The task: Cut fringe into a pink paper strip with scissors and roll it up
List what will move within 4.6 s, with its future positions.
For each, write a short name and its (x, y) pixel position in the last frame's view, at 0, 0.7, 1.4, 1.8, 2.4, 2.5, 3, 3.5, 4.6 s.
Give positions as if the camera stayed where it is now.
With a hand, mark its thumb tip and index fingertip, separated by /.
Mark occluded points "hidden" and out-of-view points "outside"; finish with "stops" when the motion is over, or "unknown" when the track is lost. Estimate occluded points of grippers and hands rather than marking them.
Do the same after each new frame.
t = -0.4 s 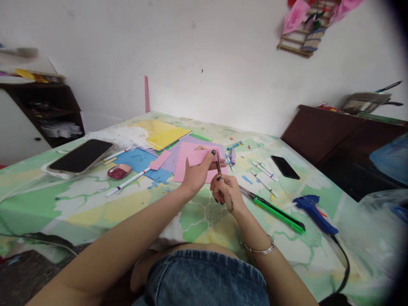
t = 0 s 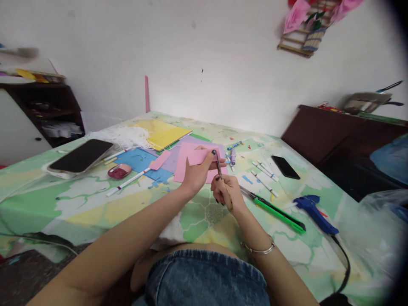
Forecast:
left hand: (216, 151)/(214, 155) (216, 151)/(213, 155) (215, 151)/(212, 155) (213, 151)/(210, 154) (213, 152)/(211, 154) (214, 152)/(211, 153) (214, 153)/(208, 152) (209, 150)/(202, 148) (213, 155)/(210, 157)
right hand: (214, 173)/(214, 190) (213, 173)/(214, 191) (214, 173)/(214, 191) (214, 173)/(214, 190) (219, 172)/(207, 185) (217, 173)/(205, 182) (216, 173)/(212, 185) stops

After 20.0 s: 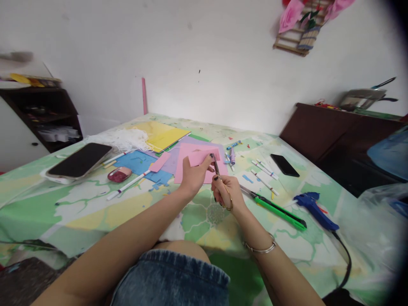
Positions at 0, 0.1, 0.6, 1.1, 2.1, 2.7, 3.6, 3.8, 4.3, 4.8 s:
left hand: (213, 155)/(212, 159) (213, 155)/(212, 159) (213, 155)/(213, 158) (213, 155)/(213, 159) (213, 155)/(213, 158) (213, 155)/(212, 159) (213, 156)/(209, 157) stops

